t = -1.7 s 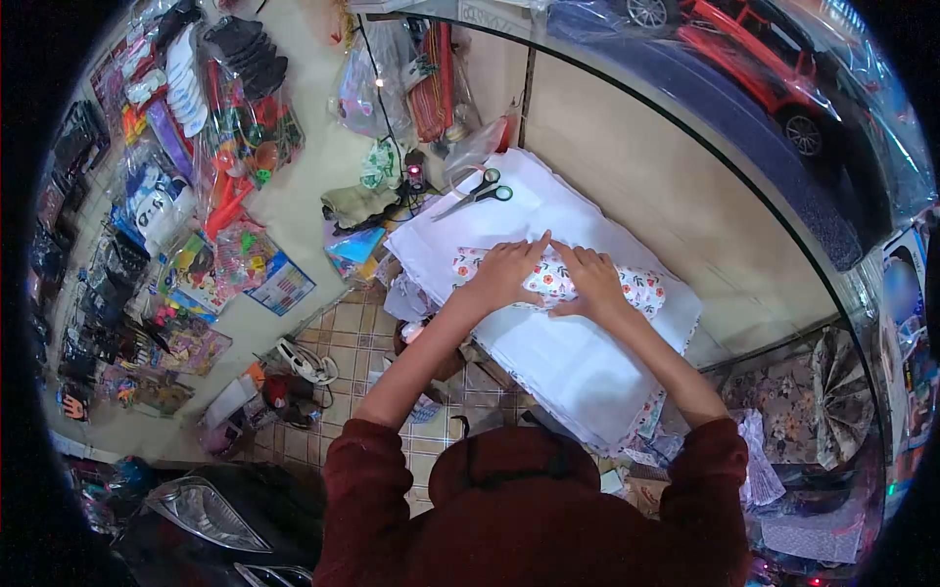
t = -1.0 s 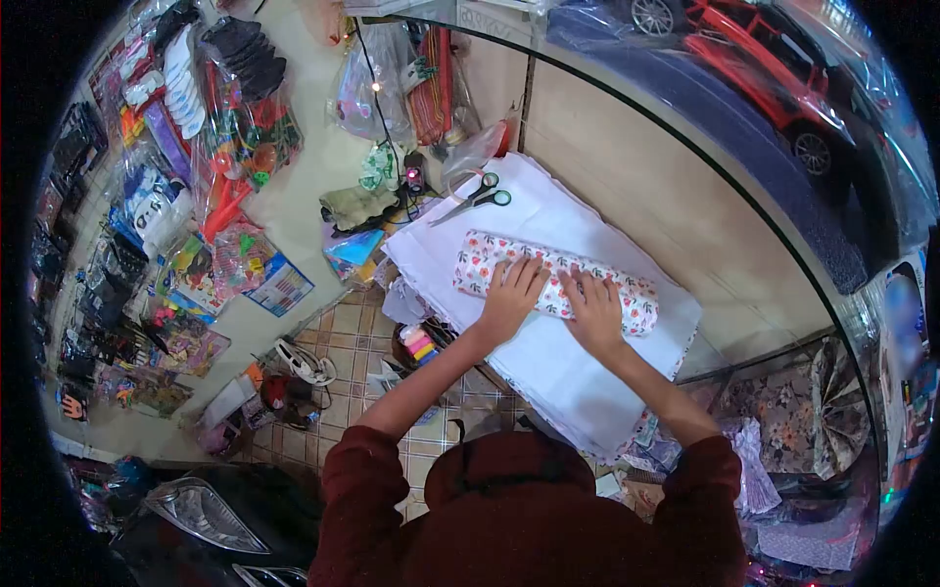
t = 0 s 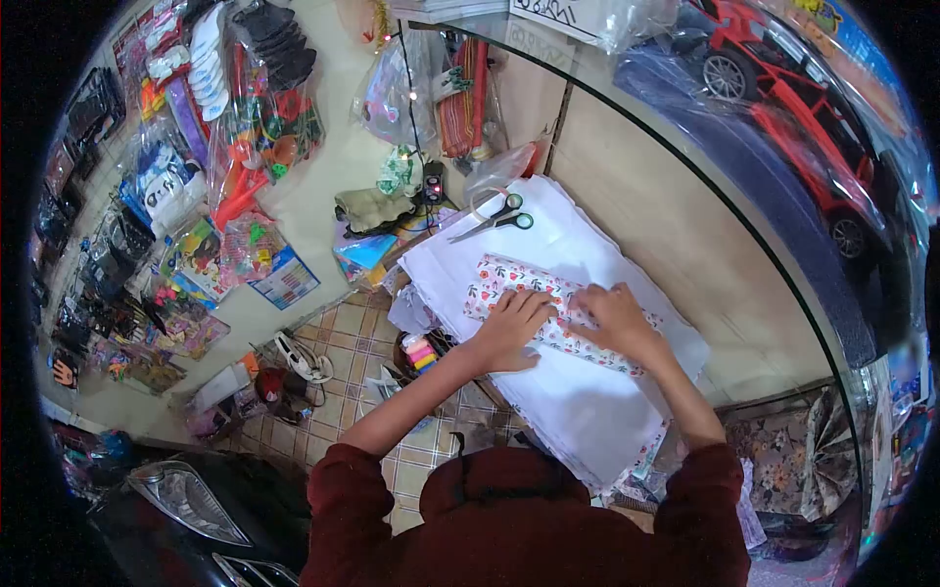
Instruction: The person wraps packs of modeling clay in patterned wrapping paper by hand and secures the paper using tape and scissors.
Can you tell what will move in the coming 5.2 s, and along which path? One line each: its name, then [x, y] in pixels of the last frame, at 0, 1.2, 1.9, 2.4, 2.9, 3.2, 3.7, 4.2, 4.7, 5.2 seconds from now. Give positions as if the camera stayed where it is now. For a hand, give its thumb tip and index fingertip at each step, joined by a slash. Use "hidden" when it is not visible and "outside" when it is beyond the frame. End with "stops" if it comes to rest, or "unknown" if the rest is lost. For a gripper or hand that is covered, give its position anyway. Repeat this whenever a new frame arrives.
green and black scissors: [495, 220] [497, 234] [510, 315] [509, 330] [524, 330] [535, 333] [563, 324] [595, 312] stops
clear tape roll: [489, 204] [491, 212] [500, 281] [500, 291] [511, 295] [526, 294] stops
left hand: [538, 350]/[553, 315] [437, 265]/[444, 265] [452, 279]/[470, 295] [450, 294]/[469, 316] [469, 297]/[477, 309] [479, 292]/[485, 302] [492, 318]/[484, 300] [493, 311]/[490, 300] [492, 306]/[491, 298] [487, 301]/[485, 295]
right hand: [571, 330]/[574, 305] [520, 242]/[507, 231] [539, 315]/[520, 303] [537, 321]/[519, 312] [550, 325]/[531, 314] [560, 327]/[543, 316] [590, 299]/[574, 268] [558, 324]/[555, 287] [527, 332]/[533, 320] [533, 329]/[539, 319]

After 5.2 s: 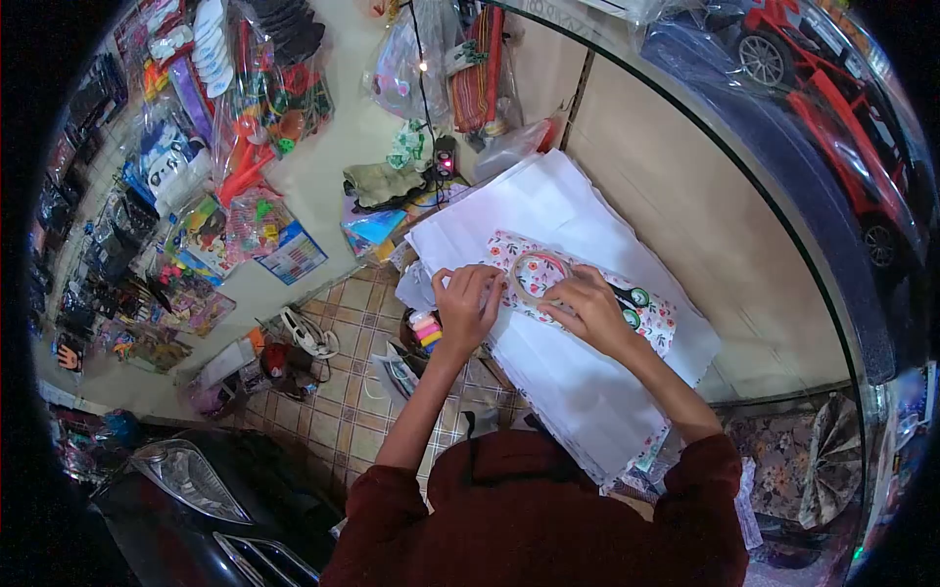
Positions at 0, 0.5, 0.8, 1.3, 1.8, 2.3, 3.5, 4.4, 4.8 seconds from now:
clear tape roll: [539, 279] [540, 273] [535, 279] [529, 284] [517, 297] [531, 328] [528, 345] [508, 351] [497, 376]
left hand: [497, 282]/[495, 275] [509, 288]/[496, 277] [502, 291]/[491, 282] [493, 289]/[488, 284] [506, 300]/[503, 296] [522, 318]/[521, 311] [518, 335]/[516, 328] [495, 347]/[490, 344] [482, 357]/[477, 355]
right hand: [544, 313]/[550, 302] [545, 316]/[551, 305] [542, 322]/[546, 311] [537, 327]/[542, 315] [539, 322]/[540, 307] [542, 315]/[538, 305] [536, 332]/[534, 321] [523, 324]/[523, 320] [500, 359]/[493, 340]

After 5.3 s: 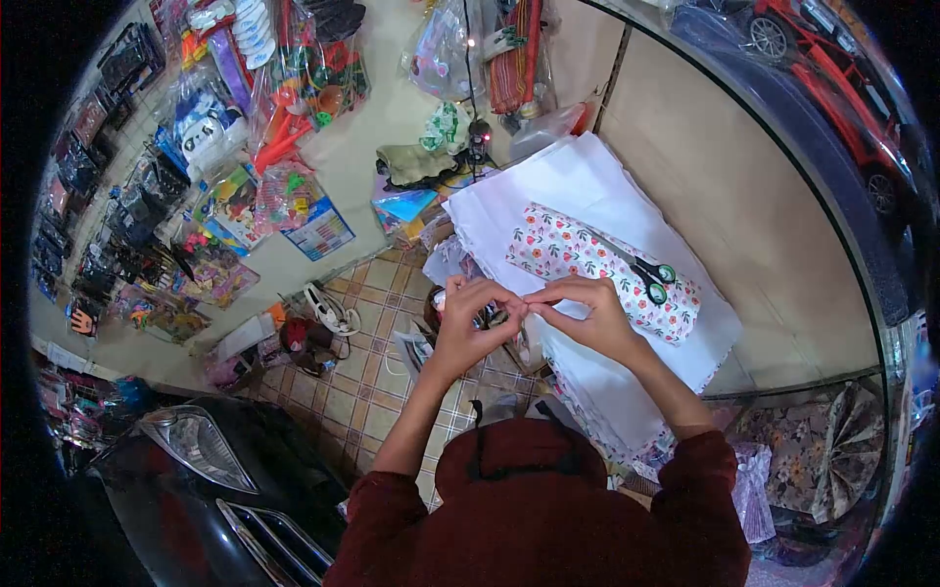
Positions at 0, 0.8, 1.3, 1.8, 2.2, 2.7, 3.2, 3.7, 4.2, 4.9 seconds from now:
clear tape roll: [529, 336] [537, 329] [535, 323] [522, 304] [525, 304] [544, 313] [560, 327] stops
left hand: [521, 318]/[514, 311] [524, 305]/[521, 301] [521, 302]/[521, 296] [516, 282]/[514, 277] [498, 267]/[501, 270] [526, 281]/[532, 278] [543, 295]/[550, 289] [544, 295]/[550, 292] [544, 296]/[548, 294] [542, 299]/[544, 298]
right hand: [539, 311]/[531, 298] [536, 309]/[533, 294] [538, 296]/[535, 288] [518, 319]/[522, 297] [543, 326]/[535, 327] [564, 320]/[559, 294] [561, 303]/[564, 289] [565, 304]/[569, 292] [562, 306]/[565, 293] [557, 299]/[561, 296]

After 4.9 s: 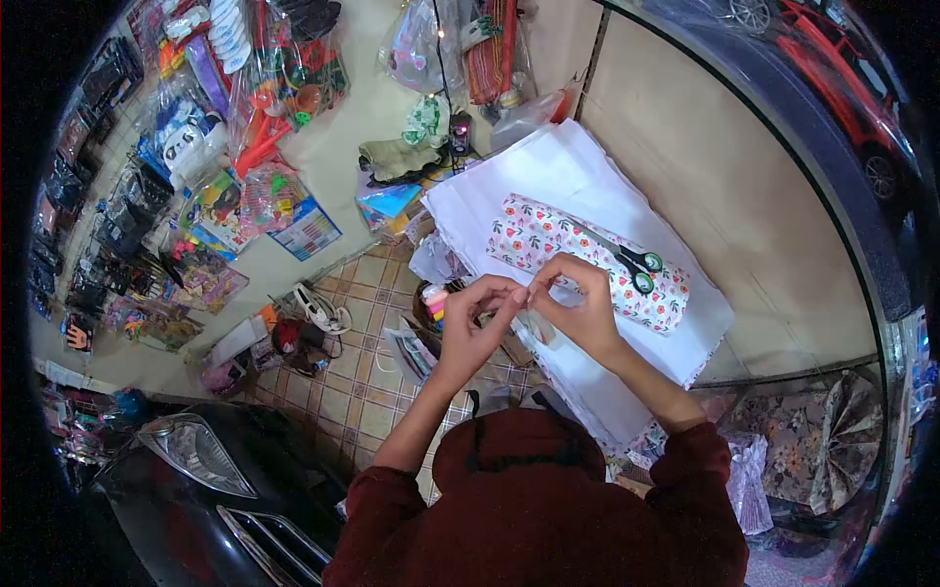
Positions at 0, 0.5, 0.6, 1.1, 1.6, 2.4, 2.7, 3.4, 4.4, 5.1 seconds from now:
green and black scissors: [623, 255] [623, 255] [623, 255] [623, 255] [623, 255] [623, 255] [623, 255] [623, 255] [623, 253] [615, 288]
clear tape roll: [535, 323] [524, 320] [524, 319] [527, 314] [539, 314] [545, 335] [541, 342] [535, 337] [536, 329] [531, 313]
left hand: [520, 294]/[522, 293] [510, 289]/[513, 288] [513, 290]/[515, 286] [518, 292]/[521, 285] [527, 303]/[530, 293] [509, 312]/[513, 303] [512, 317]/[516, 308] [522, 314]/[520, 302] [527, 291]/[524, 282] [528, 273]/[512, 232]
right hand: [536, 293]/[539, 290] [535, 289]/[535, 281] [531, 292]/[532, 282] [538, 291]/[535, 282] [545, 302]/[550, 292] [541, 316]/[545, 302] [534, 318]/[539, 310] [538, 307]/[542, 301] [650, 276]/[644, 251] [656, 320]/[636, 281]

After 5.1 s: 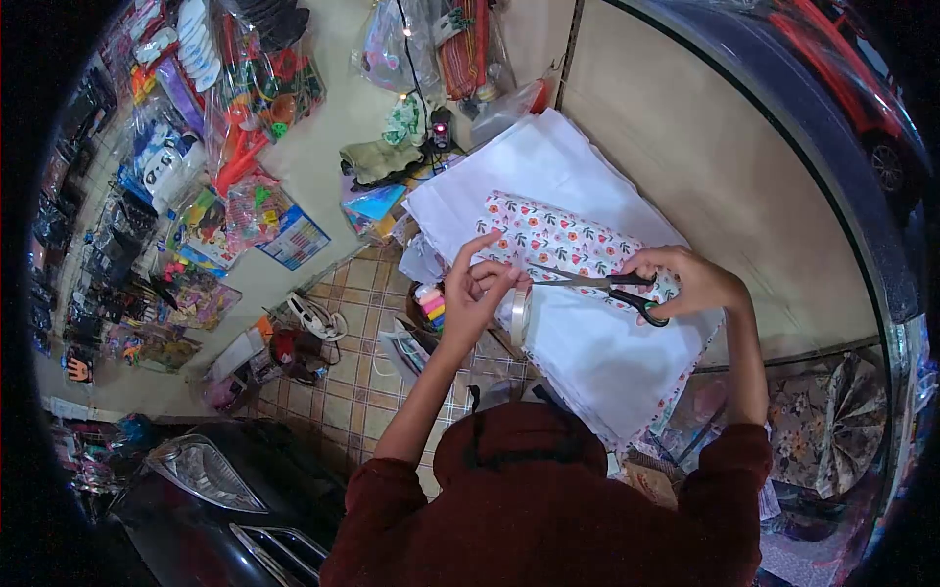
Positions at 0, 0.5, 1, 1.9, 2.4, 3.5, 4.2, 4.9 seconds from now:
green and black scissors: [605, 285] [609, 291] [610, 290] [604, 284] [600, 266] [595, 269] [573, 288] [581, 280]
clear tape roll: [520, 316] [534, 321] [531, 322] [505, 335] [511, 347] [507, 322] [517, 322] [522, 323]
left hand: [514, 274]/[495, 233] [525, 283]/[513, 241] [524, 283]/[514, 240] [519, 298]/[504, 242] [523, 313]/[513, 246] [501, 286]/[460, 222] [507, 290]/[464, 217] [514, 295]/[468, 218]
right hand: [650, 315]/[627, 275] [653, 312]/[629, 285] [654, 307]/[630, 284] [644, 296]/[621, 272] [640, 282]/[621, 257] [621, 315]/[601, 269] [612, 323]/[594, 290] [619, 307]/[604, 285]

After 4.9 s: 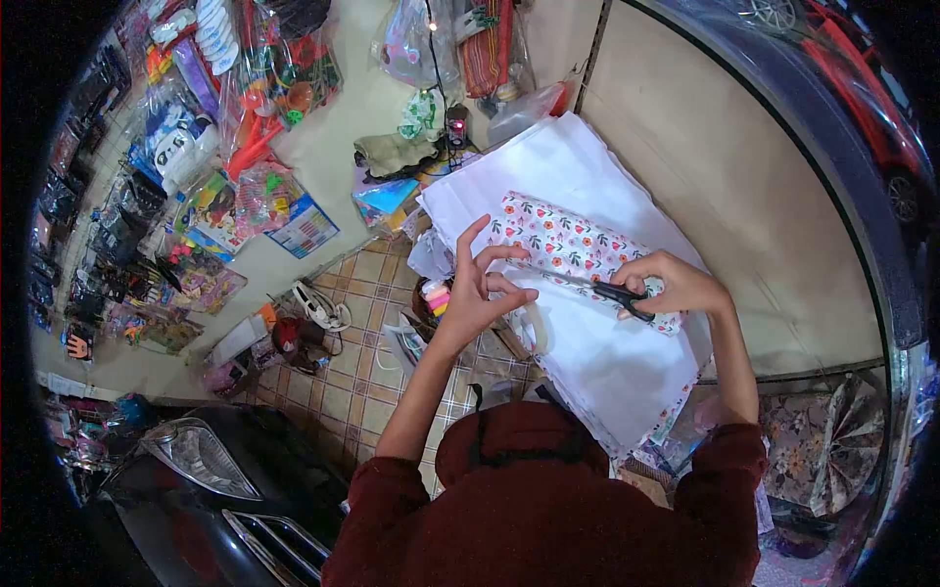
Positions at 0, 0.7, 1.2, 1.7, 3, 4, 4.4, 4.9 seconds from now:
green and black scissors: [595, 286] [581, 250] [599, 249] stops
clear tape roll: [533, 326] [518, 326] [519, 328] [515, 323] [509, 325] [413, 211] [421, 210] [456, 214]
left hand: [527, 297]/[485, 218] [525, 302]/[526, 264] [523, 305]/[531, 262] [520, 303]/[503, 241] [505, 280]/[477, 242] [398, 173]/[396, 166] [407, 171]/[405, 165] [432, 194]/[432, 190]
right hand: [631, 315]/[617, 293] [620, 276]/[604, 237] [546, 260]/[544, 249] [545, 248]/[545, 243] [526, 225]/[522, 215] [475, 161]/[477, 159] stops

